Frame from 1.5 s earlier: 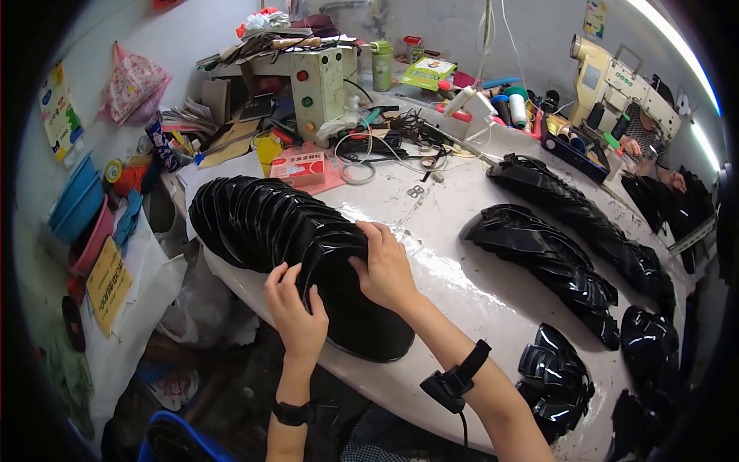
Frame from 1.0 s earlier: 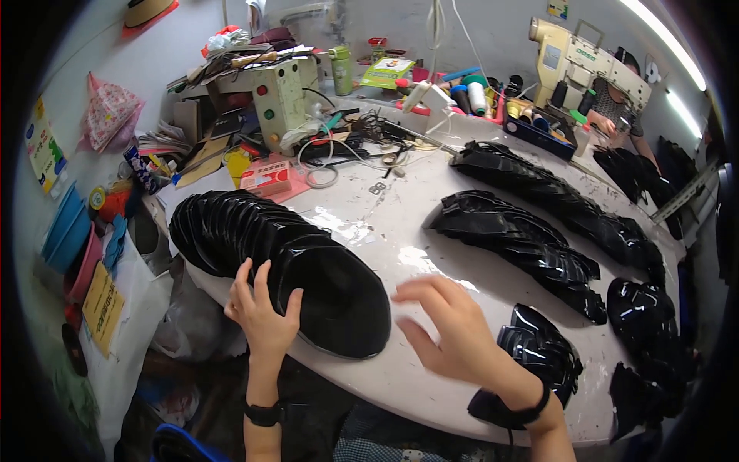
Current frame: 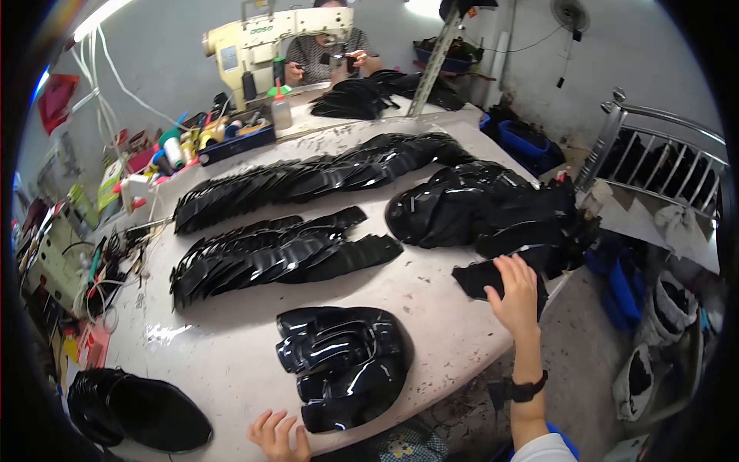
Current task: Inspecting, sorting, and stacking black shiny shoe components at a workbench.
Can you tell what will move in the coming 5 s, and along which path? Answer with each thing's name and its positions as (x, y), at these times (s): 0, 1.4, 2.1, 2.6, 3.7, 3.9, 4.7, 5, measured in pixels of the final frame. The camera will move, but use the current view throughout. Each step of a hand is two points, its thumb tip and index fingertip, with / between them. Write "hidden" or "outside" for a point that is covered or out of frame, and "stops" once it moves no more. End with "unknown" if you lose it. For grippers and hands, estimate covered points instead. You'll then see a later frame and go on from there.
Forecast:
matte black curved heel piece: (479, 281) (436, 309) (436, 309) (436, 309) (390, 396) (367, 428) outside outside
stack of black heel pieces: hidden (510, 282) (498, 276) (496, 301) stops
left hand: (298, 426)/(292, 418) (300, 430)/(300, 426) (303, 431)/(304, 426) (302, 434)/(302, 429) (400, 461)/(408, 456) outside outside outside
right hand: (488, 291)/(498, 263) (504, 305)/(524, 285) (510, 303)/(526, 271) (520, 291)/(541, 275) (398, 400)/(417, 379) (392, 429)/(406, 415) outside outside

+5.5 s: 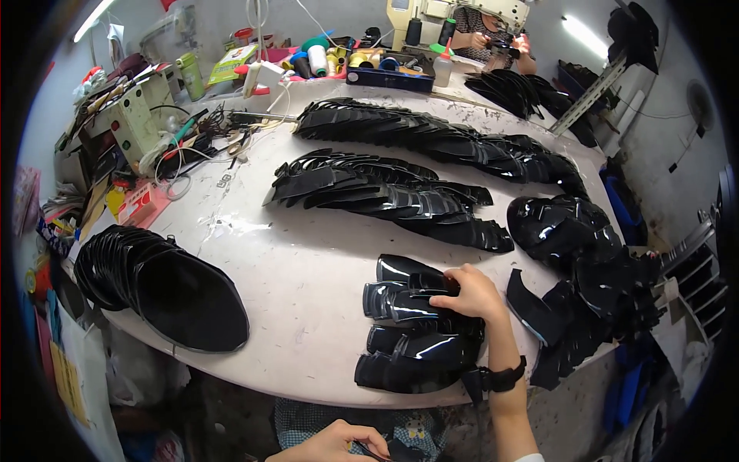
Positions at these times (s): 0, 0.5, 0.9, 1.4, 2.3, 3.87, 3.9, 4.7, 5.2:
matte black curved heel piece: (387, 453) (373, 445) (385, 437) (398, 428) (390, 430) (401, 428) (402, 428) (401, 432) (392, 441)
glossy black U-shaped shoe upper: (441, 318) (451, 350) (457, 373) (484, 425) (412, 439) (417, 365) (414, 368) (394, 368) (386, 375)
left hand: outside/(385, 452) (385, 445)/(387, 434) (417, 433)/(414, 424) (406, 425)/(397, 415) (402, 435)/(407, 421) (401, 414)/(401, 407) (403, 414)/(402, 406) (401, 425)/(402, 399) (389, 436)/(387, 420)
right hand: (434, 300)/(447, 273) (458, 332)/(460, 315) (457, 333)/(461, 317) (496, 429)/(525, 368) (410, 410)/(419, 406) (420, 415)/(437, 409) (419, 416)/(437, 411) (417, 424)/(436, 399) (410, 427)/(424, 422)

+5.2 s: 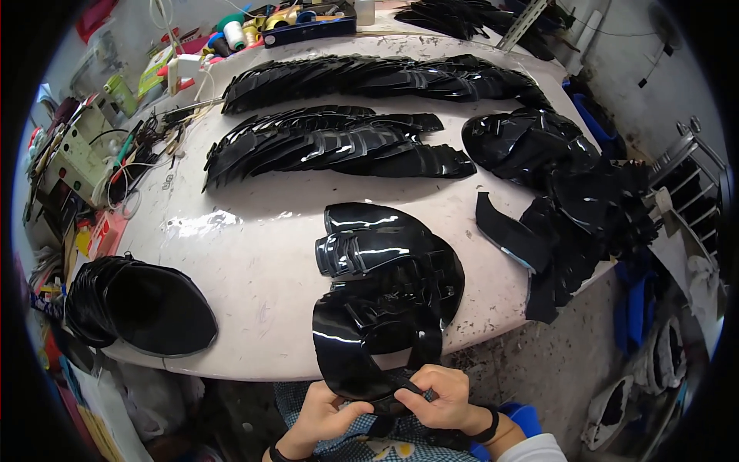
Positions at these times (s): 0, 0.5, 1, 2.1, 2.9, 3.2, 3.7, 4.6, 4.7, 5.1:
matte black curved heel piece: (387, 408) (388, 406) (390, 405) (395, 416) (367, 421) (376, 413) (377, 412) (379, 393) (380, 393) (392, 410)
glossy black U-shaped shoe upper: (364, 337) (335, 399) (365, 428) (414, 411) (408, 432) (408, 431) (409, 431) (410, 417) (411, 418) (422, 408)
left hand: (375, 406)/(371, 389) (323, 437)/(328, 427) (388, 400)/(399, 388) (360, 406)/(354, 387) (374, 430)/(378, 413) (385, 427)/(389, 412) (386, 427)/(390, 411) (394, 413)/(392, 403) (395, 410)/(392, 401) (405, 426)/(413, 405)
right hand: (395, 393)/(410, 385) (386, 448)/(370, 439) outside (428, 418)/(407, 404) (415, 397)/(406, 395) (394, 423)/(384, 387) (389, 418)/(378, 381) (390, 391)/(394, 386) (390, 391)/(396, 385) (396, 390)/(407, 372)

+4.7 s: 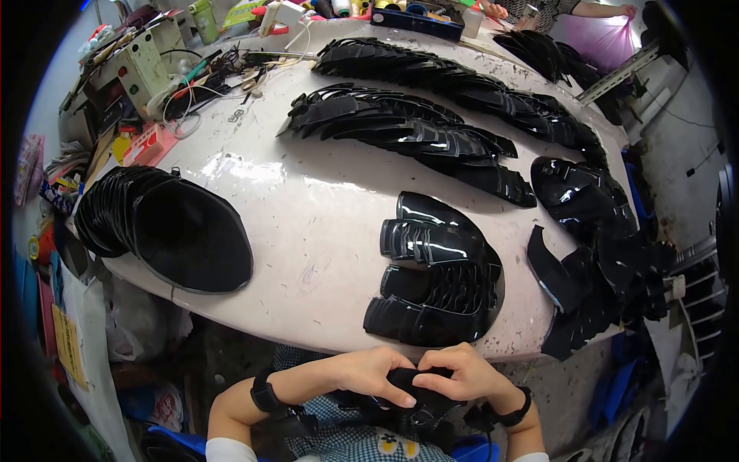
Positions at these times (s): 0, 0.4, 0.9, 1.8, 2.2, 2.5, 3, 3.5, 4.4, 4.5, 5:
matte black curved heel piece: (404, 382) (417, 401) (413, 401) (405, 401) (417, 423) (414, 417) (272, 339) hidden hidden hidden hidden
glossy black U-shaped shoe upper: (427, 413) (446, 404) (456, 349) (430, 335) (424, 356) (406, 353) (261, 278) (174, 245) (189, 257) (189, 257) (176, 234)
left hand: (414, 403)/(410, 394) (424, 419)/(433, 401) (436, 399)/(434, 368) (388, 368)/(397, 354) (407, 408)/(410, 390) (372, 402)/(356, 376) (253, 317)/(241, 307) (163, 264)/(152, 258) (269, 313)/(266, 306) (225, 281)/(218, 266) (145, 188)/(143, 174)
right hand: (417, 383)/(423, 378) (430, 382)/(444, 367) (438, 388)/(434, 370) (415, 388)/(435, 382) (424, 402)/(442, 387) (435, 394)/(425, 372) (309, 322)/(316, 284) (198, 211)/(189, 197) (364, 325)/(358, 297) (400, 340)/(398, 317) (425, 365)/(424, 348)

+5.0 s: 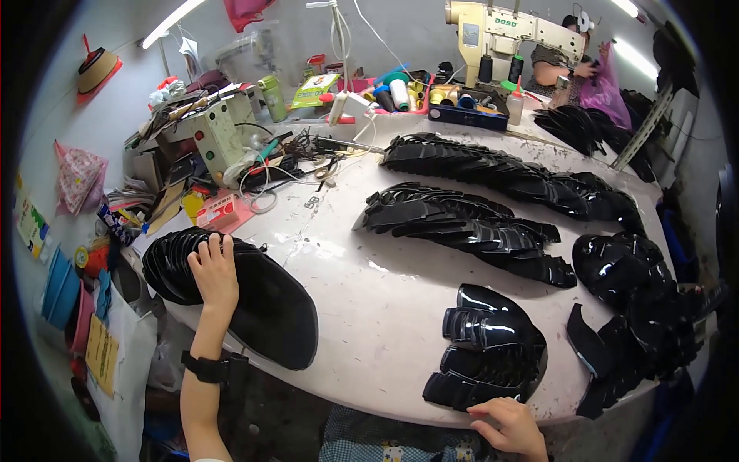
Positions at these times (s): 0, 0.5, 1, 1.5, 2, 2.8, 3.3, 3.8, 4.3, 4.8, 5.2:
matte black curved heel piece: (588, 343) (588, 343) (579, 335) (512, 397) (460, 439) (447, 461) (443, 459) (439, 457) (459, 439) (460, 442) (455, 438)
glossy black U-shaped shoe upper: (266, 306) (265, 310) (295, 316) stops
glossy black U-shaped shoe upper: (503, 349) (503, 349) (503, 349) (503, 349) (503, 349) (503, 349) (500, 360) (505, 415) (456, 459) outside (489, 379)
left hand: (231, 257)/(231, 245) (225, 262)/(226, 238) (315, 325)/(322, 302) outside (438, 438)/(439, 409) outside outside/(409, 461) (440, 452)/(441, 447) (449, 444)/(459, 431) (456, 444)/(454, 444) (449, 418)/(451, 424)
right hand: (472, 426)/(473, 412) (547, 379)/(553, 370) (588, 338)/(593, 334) (513, 408)/(530, 398) (455, 445)/(459, 434) outside/(462, 460) (485, 350)/(503, 311) (498, 412)/(513, 363) (476, 423)/(482, 419) (471, 426)/(478, 422) (484, 421)/(499, 403)

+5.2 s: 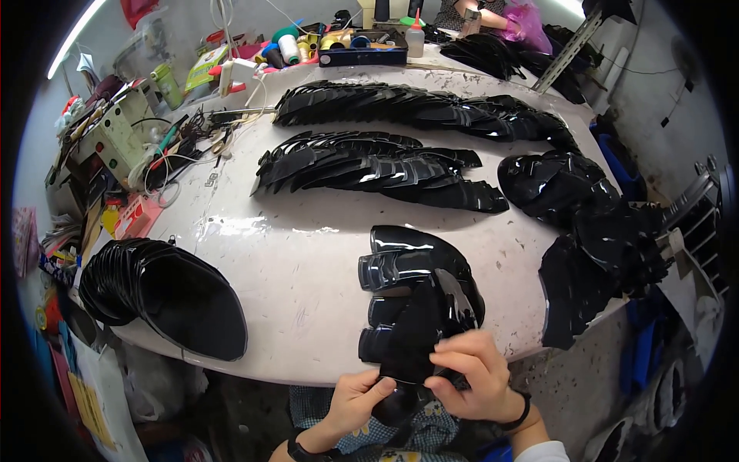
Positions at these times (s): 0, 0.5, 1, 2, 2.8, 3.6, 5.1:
matte black curved heel piece: (397, 404) (405, 398) (411, 398) (417, 403) (384, 435) (424, 410) (417, 429)
glossy black U-shaped shoe upper: (423, 329) (420, 310) (421, 316) (428, 320) (368, 362) (408, 426) (430, 434)
left hand: (391, 380)/(397, 385) (395, 374)/(400, 375) (404, 381)/(405, 375) (408, 395)/(407, 386) (349, 434)/(351, 421) (420, 408)/(428, 395) (366, 420)/(365, 397)
right hand: (423, 382)/(434, 359) (422, 388)/(439, 383) (420, 379)/(434, 378) (419, 399)/(428, 390) (391, 451)/(388, 428) outside (456, 414)/(422, 418)

